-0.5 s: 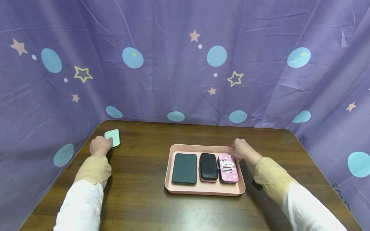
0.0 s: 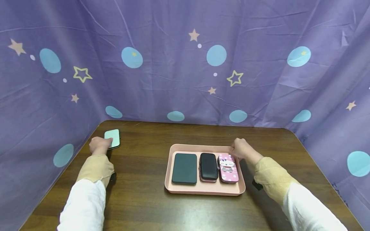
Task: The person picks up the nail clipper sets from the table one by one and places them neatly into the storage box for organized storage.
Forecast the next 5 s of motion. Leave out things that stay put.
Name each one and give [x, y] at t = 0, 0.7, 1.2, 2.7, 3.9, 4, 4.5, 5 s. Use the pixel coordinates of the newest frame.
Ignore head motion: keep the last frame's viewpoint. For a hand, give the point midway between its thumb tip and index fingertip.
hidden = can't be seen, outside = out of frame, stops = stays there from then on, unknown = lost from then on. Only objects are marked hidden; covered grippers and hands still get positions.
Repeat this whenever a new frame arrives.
mint green nail clipper case: [112, 138] [113, 138] [117, 135] [151, 126] [177, 148] [179, 149] [184, 159] [186, 164]
left hand: [100, 141] [100, 139] [109, 136] [142, 128] [168, 147] [170, 149] [176, 156] [178, 160]

